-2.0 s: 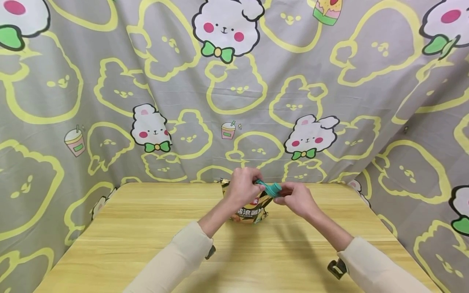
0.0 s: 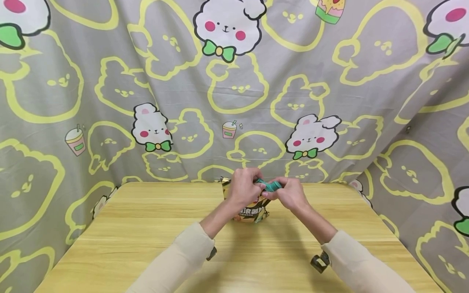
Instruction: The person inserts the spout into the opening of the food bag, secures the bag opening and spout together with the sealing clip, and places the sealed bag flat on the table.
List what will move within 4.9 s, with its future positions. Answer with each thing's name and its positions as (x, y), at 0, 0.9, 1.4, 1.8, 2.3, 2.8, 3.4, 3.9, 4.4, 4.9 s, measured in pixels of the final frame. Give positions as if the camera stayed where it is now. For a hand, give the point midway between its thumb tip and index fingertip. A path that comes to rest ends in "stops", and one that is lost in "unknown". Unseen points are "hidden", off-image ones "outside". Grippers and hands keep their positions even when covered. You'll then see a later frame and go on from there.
black and yellow chip bag: (248, 205) (249, 205) (248, 204) (246, 203) (246, 203) (246, 203) (247, 202) (247, 201) (248, 198) (247, 196)
teal sealing clip with spout: (270, 186) (272, 186) (273, 187) (273, 188) (274, 188) (274, 188) (274, 188) (274, 186) (273, 182) (271, 176)
left hand: (265, 184) (268, 184) (264, 186) (249, 177) (224, 174) (220, 194) (227, 211) (231, 213) stops
right hand: (266, 192) (268, 191) (273, 192) (283, 192) (285, 205) (276, 211) (267, 212) (265, 212) stops

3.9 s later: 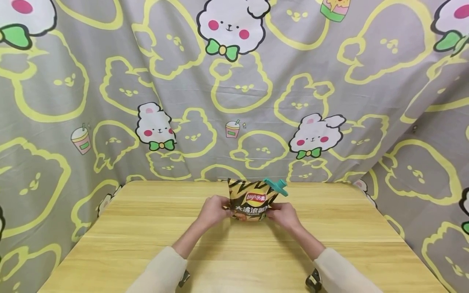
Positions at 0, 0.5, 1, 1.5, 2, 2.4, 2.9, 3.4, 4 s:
black and yellow chip bag: (251, 200) (251, 198) (250, 195) (250, 195) (252, 198) (254, 203) (254, 209) (254, 213) hidden
teal sealing clip with spout: (277, 186) (277, 182) (274, 175) (273, 174) (273, 174) (275, 179) (272, 186) (272, 191) hidden
right hand: (268, 211) (267, 209) (266, 209) (267, 208) (272, 210) (274, 216) (273, 218) (273, 220) unknown

